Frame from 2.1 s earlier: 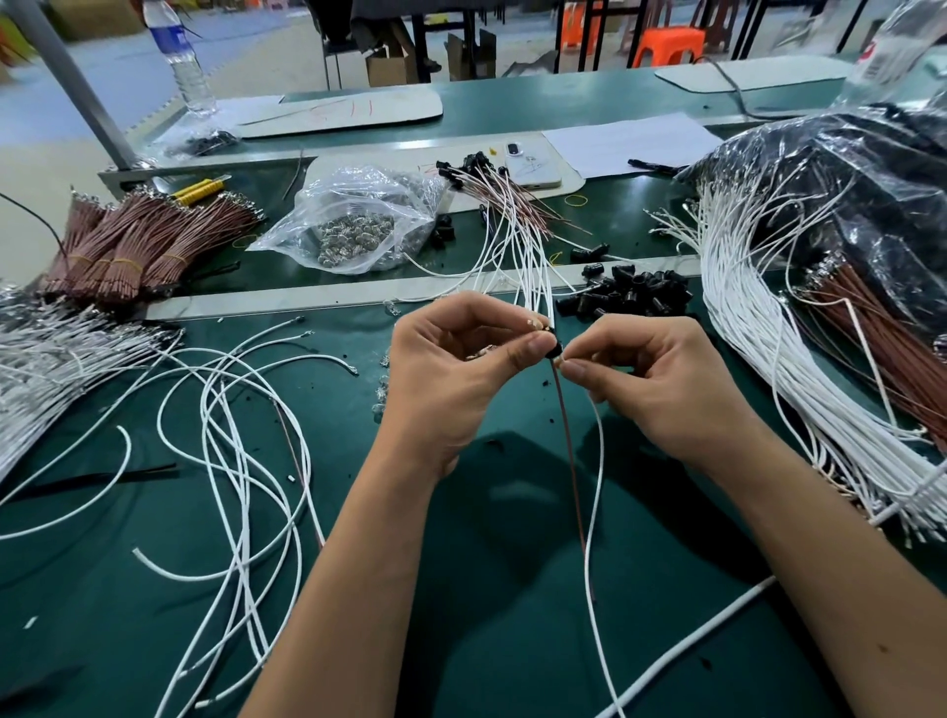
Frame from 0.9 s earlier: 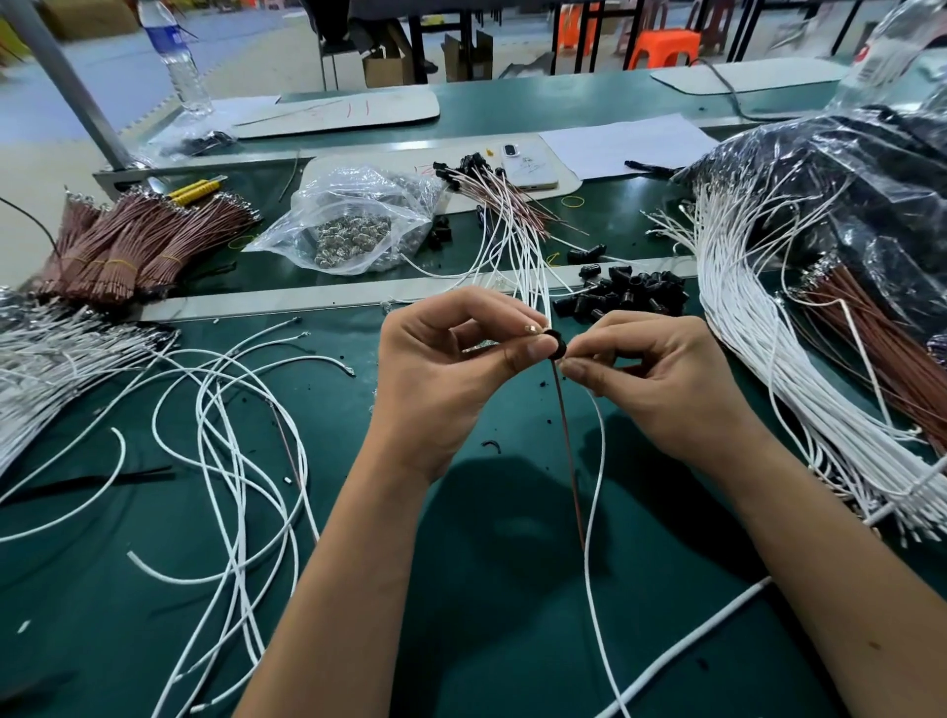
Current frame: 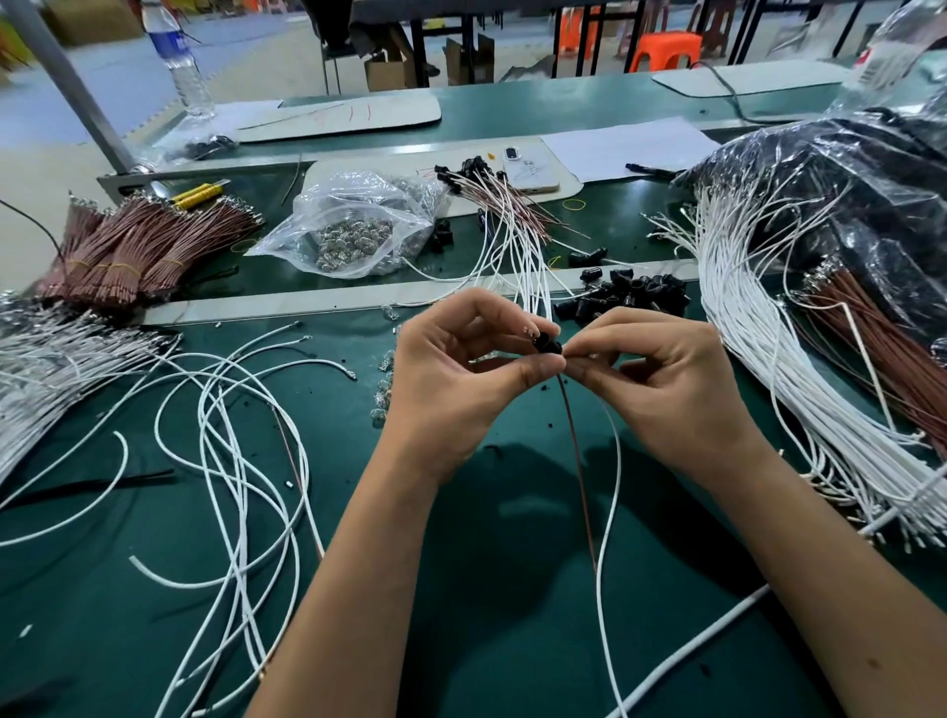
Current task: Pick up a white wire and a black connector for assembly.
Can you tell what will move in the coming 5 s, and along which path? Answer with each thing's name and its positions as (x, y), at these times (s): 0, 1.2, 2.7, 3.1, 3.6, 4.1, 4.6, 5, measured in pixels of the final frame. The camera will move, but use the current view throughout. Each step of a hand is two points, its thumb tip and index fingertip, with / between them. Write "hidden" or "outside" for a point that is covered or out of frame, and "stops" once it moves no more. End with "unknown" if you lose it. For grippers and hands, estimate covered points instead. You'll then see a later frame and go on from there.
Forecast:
left hand: (557, 373)/(524, 344) (570, 391)/(533, 352) (535, 373)/(532, 350) (526, 368)/(530, 347) (531, 367)/(527, 348) (545, 376)/(537, 358) (552, 369)/(540, 379) (565, 359)/(549, 330)
right hand: (559, 360)/(562, 360) (559, 363)/(569, 347) (541, 374)/(550, 346) (542, 371)/(549, 343) (542, 374)/(549, 344) (549, 362)/(553, 338) (548, 364)/(551, 343) (568, 326)/(559, 331)

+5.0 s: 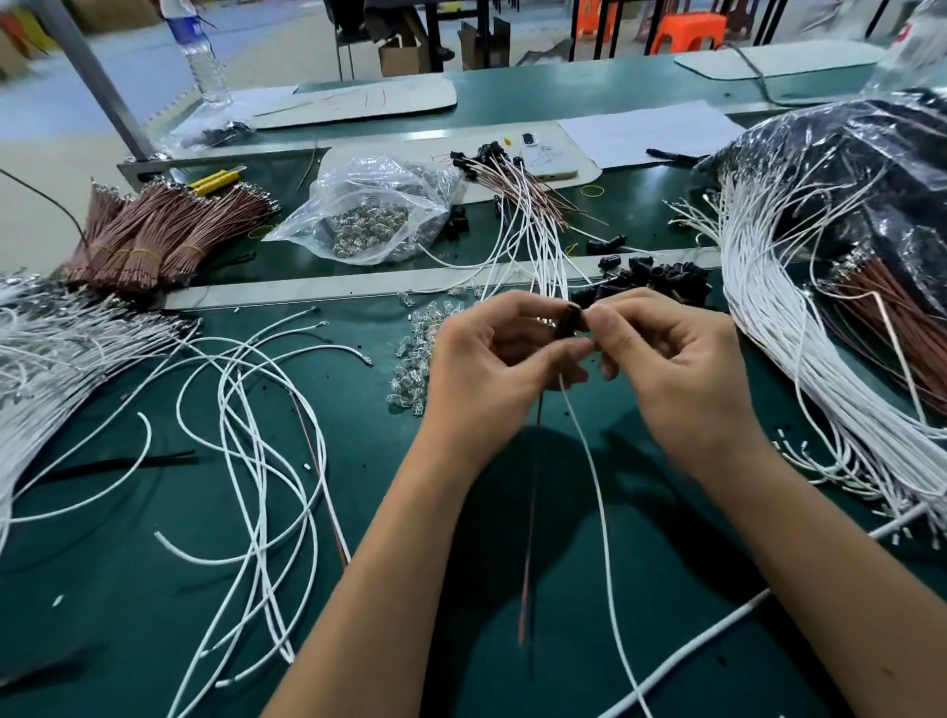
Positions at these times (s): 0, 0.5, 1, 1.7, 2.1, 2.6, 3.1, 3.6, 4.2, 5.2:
black connector with white and brown wires: (570, 321) (383, 269) (426, 275) (437, 270) (490, 286) (536, 324) (545, 331) (546, 342) (552, 346) (555, 347)
small clear plastic cap: hidden hidden hidden hidden hidden (580, 310) (560, 330) (559, 339) (567, 341) hidden
left hand: (584, 347)/(568, 317) (406, 277)/(411, 280) (444, 289)/(448, 281) (441, 289)/(449, 280) (491, 308)/(494, 290) (544, 350)/(545, 316) (549, 353)/(553, 318) (543, 358)/(547, 328) (552, 362)/(553, 333) (554, 363)/(551, 346)
right hand: (588, 313)/(578, 318) (498, 373)/(502, 356) (449, 373)/(454, 348) (462, 375)/(473, 363) (518, 373)/(535, 365) (585, 315)/(589, 306) (568, 331)/(569, 325) (563, 347)/(567, 344) (572, 342)/(576, 352) (571, 342)/(578, 355)

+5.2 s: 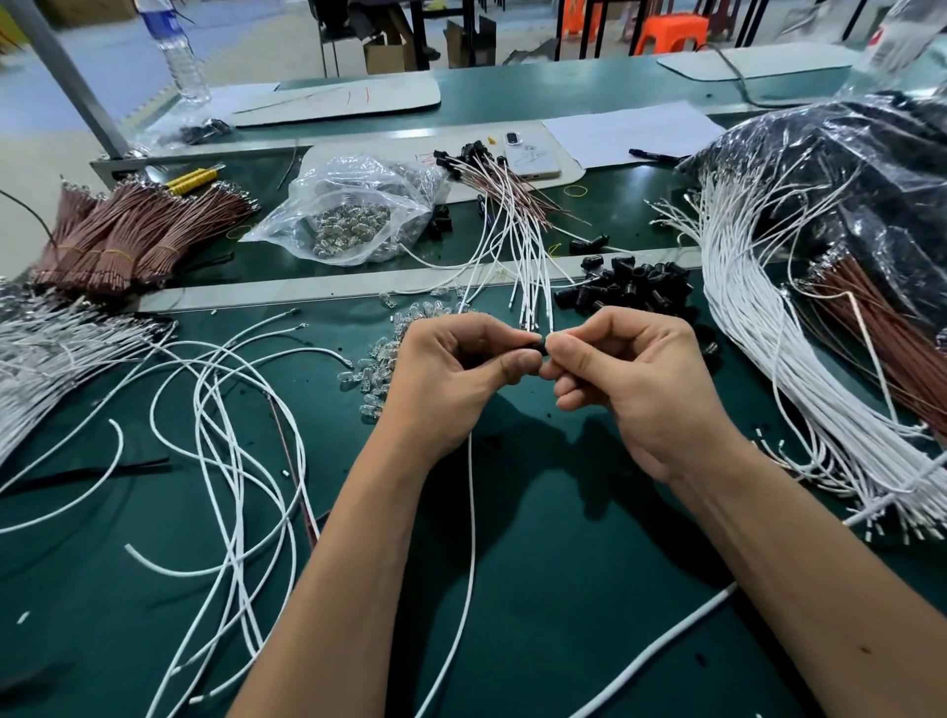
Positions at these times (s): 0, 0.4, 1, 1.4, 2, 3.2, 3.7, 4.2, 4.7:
black connector with white and brown wires: (536, 348) (546, 348) (537, 352) (539, 338) (529, 317) (533, 335) (534, 340) stops
left hand: (536, 364)/(533, 347) (545, 365)/(542, 343) (545, 372)/(537, 350) (538, 357)/(538, 335) (532, 342)/(529, 313) (525, 348)/(534, 321) (529, 354)/(535, 329) (532, 357)/(529, 334) (534, 361)/(534, 339)
right hand: (551, 343)/(558, 356) (558, 341)/(569, 355) (556, 349)/(561, 358) (555, 340)/(554, 333) (578, 318)/(570, 310) (558, 331)/(553, 324) (556, 340)/(548, 340) (557, 335)/(547, 328) (560, 344)/(551, 346)

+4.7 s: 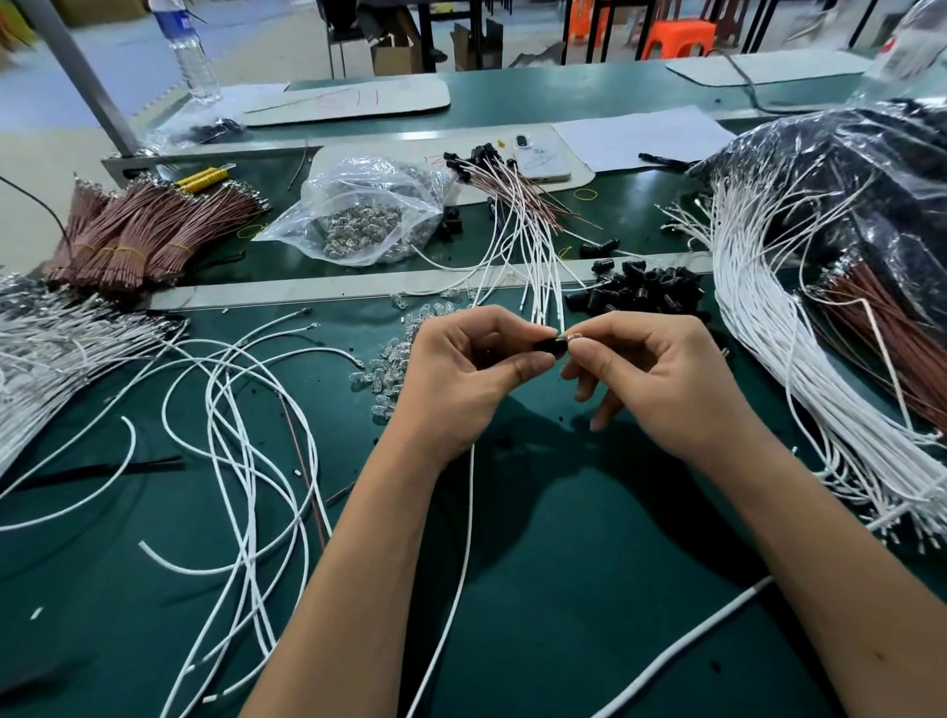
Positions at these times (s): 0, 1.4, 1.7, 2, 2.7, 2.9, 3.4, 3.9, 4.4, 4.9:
black connector with white and brown wires: (550, 346) (541, 358) (543, 358) (540, 360) (541, 366) (542, 359) (524, 330) (526, 330) (526, 349) (529, 355)
small clear plastic cap: (567, 339) (559, 355) hidden hidden hidden hidden (569, 324) (542, 335) (545, 346) (548, 352)
left hand: (548, 364)/(549, 342) (552, 375)/(535, 361) (557, 375)/(535, 362) (559, 378)/(532, 367) (555, 386)/(548, 366) (555, 378)/(553, 357) (549, 354)/(531, 323) (548, 351)/(533, 320) (546, 359)/(529, 343) (545, 357)/(530, 350)
right hand: (574, 346)/(565, 349) (563, 347)/(565, 367) (565, 343)/(566, 367) (561, 346)/(562, 366) (556, 356)/(571, 380) (566, 350)/(571, 366) (589, 320)/(586, 340) (566, 331)/(564, 340) (559, 343)/(562, 361) (558, 353)/(568, 379)

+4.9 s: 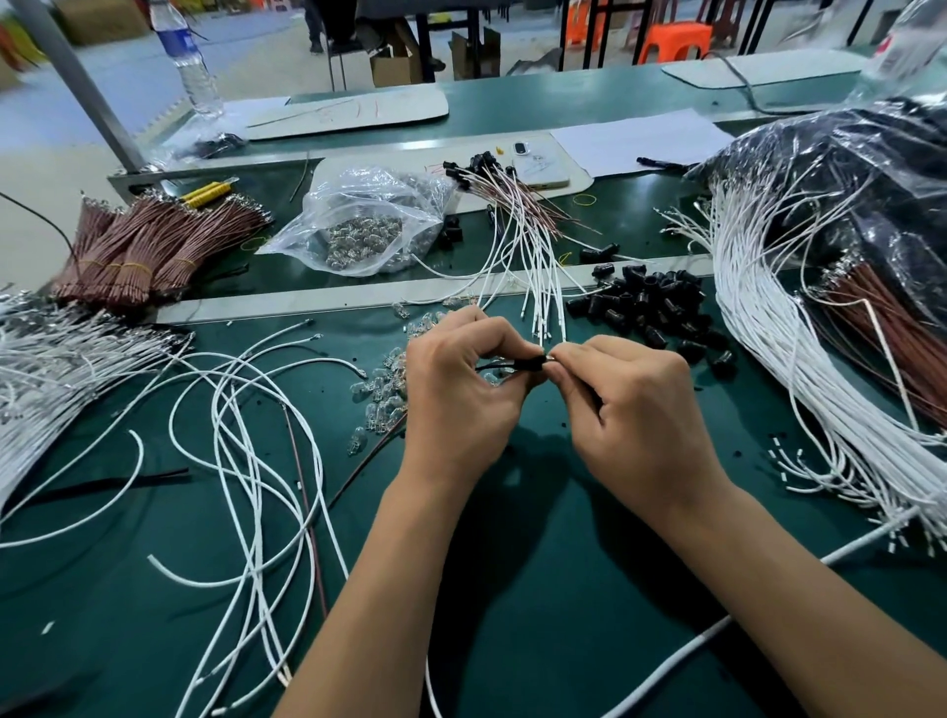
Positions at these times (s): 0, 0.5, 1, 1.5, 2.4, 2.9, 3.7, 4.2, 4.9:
black connector with white and brown wires: (530, 363) (528, 374) (533, 375) (535, 379) (550, 371) (533, 318) (527, 141) (503, 157) (512, 171)
small clear plastic cap: (549, 360) (545, 371) (549, 374) (555, 378) hidden hidden hidden hidden hidden
left hand: (546, 364)/(531, 358) (551, 375)/(531, 368) (543, 382)/(531, 368) (551, 385)/(536, 376) (570, 383)/(551, 363) (556, 331)/(535, 326) (558, 286)/(581, 299) (533, 275)/(544, 265) (652, 337)/(663, 321)
right hand: (559, 360)/(569, 385) (551, 368)/(571, 397) (549, 380)/(556, 373) (552, 384)/(555, 380) (566, 366)/(568, 374) (546, 362)/(531, 374) (537, 189)/(535, 199) (512, 164)/(521, 165) (597, 204)/(598, 209)

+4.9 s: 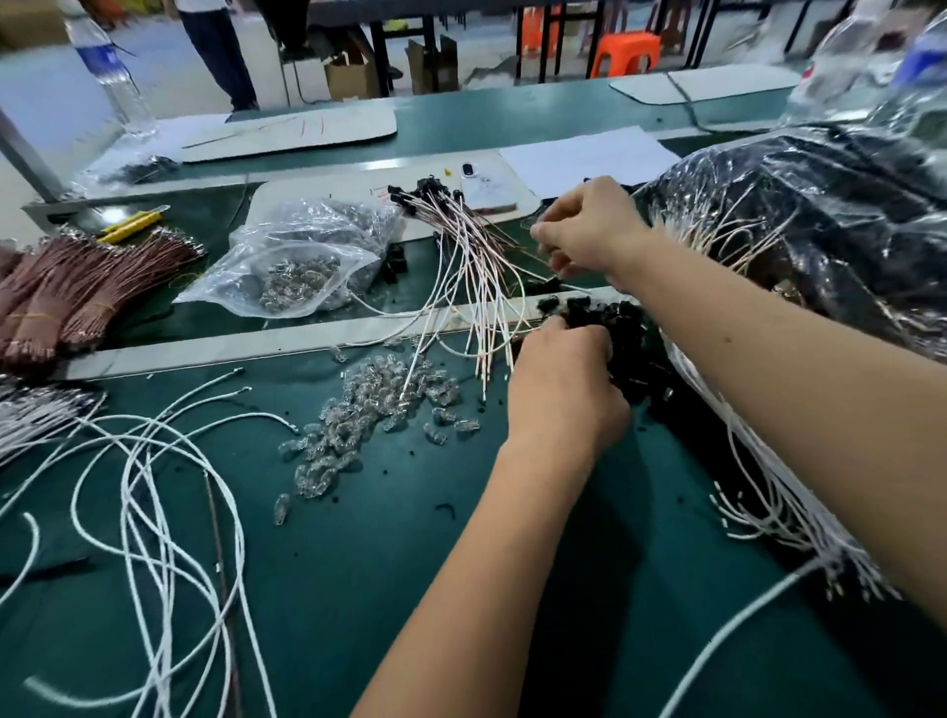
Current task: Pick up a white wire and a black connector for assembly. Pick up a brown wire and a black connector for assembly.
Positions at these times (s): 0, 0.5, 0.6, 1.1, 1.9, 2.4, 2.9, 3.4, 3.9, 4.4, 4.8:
small black connector: hidden (472, 358) (359, 370) (24, 518) (56, 467) (338, 394) (464, 418) (479, 414) (487, 415) (502, 423) (454, 391)
single brown wire: (222, 577) (222, 577) (222, 577) (268, 640) (363, 559) (524, 426) (614, 345) (616, 343) (603, 349) (542, 367) (424, 348)
left hand: (596, 379)/(606, 361) (491, 330)/(484, 344) (367, 337)/(383, 368) (20, 479)/(88, 491) (68, 427)/(90, 461) (376, 359)/(379, 367) (489, 423)/(483, 403) (496, 430)/(455, 387) (506, 429)/(466, 392) (529, 430)/(494, 405) (484, 400)/(459, 389)
right hand: (539, 236)/(541, 242) (532, 279)/(529, 288) (453, 350)/(455, 361) (161, 611)/(233, 575) (319, 543)/(311, 560) (516, 386)/(502, 389) (595, 344)/(594, 348) (603, 345)/(600, 346) (573, 359)/(568, 357) (508, 408)/(501, 398) (471, 445)/(480, 467)

